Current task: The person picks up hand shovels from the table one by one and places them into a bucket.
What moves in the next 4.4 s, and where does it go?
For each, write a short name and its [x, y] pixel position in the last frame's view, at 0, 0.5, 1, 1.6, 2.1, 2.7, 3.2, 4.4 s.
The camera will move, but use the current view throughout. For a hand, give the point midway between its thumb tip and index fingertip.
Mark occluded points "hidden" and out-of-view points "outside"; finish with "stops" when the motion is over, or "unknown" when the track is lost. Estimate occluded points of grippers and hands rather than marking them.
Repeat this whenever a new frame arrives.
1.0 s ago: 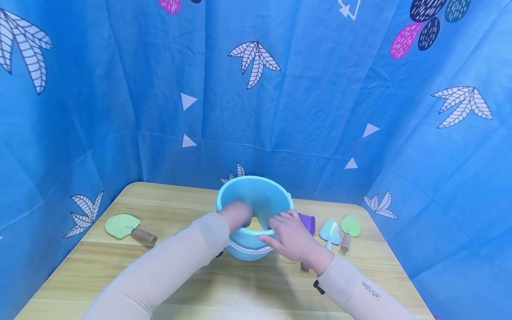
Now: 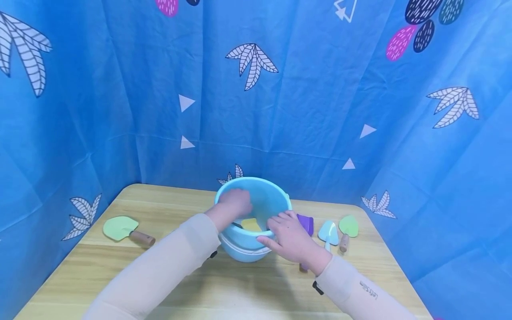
left hand: [244, 209] [241, 200] [237, 192] [225, 185] [210, 188] [198, 195] [184, 203] [150, 221]

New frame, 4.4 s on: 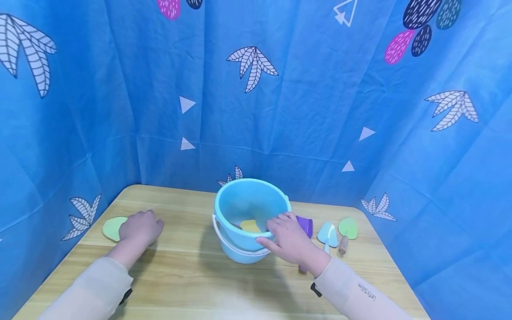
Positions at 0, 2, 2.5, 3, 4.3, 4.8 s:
light green hand shovel with wooden handle: [118, 229] [123, 225] [128, 224] [132, 223] stops
left hand: [150, 224] [135, 241] unknown

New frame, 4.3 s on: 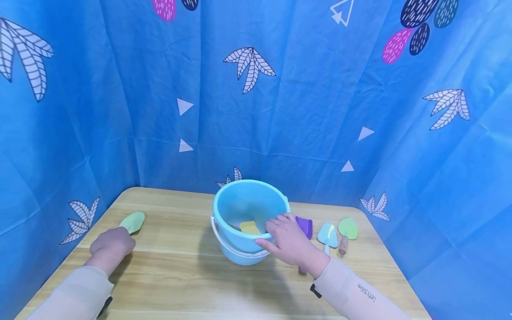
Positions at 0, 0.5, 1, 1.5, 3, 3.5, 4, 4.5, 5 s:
light green hand shovel with wooden handle: [129, 227] [129, 224] [130, 224] [129, 219] [152, 197] [159, 190] [171, 186] [182, 184] [191, 180]
left hand: [120, 246] [120, 242] [120, 236] [116, 230] [140, 208] [150, 196] [160, 195] [168, 194] [176, 190]

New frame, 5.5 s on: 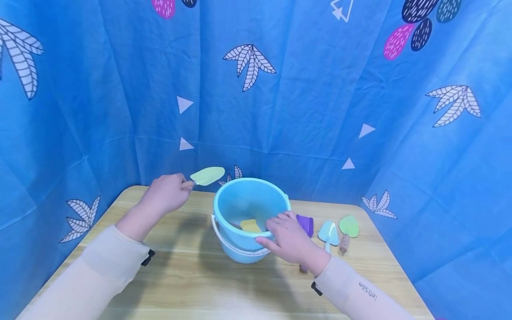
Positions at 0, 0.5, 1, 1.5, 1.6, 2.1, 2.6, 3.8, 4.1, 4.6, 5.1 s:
light green hand shovel with wooden handle: [200, 178] [212, 182] [220, 186] [227, 188] [227, 188] [232, 189] [240, 192] [248, 199] [249, 203] [249, 206] [249, 209]
left hand: [185, 187] [196, 190] [203, 194] [210, 196] [212, 196] [216, 198] [225, 199] [237, 202] [238, 207] [238, 211] [238, 214]

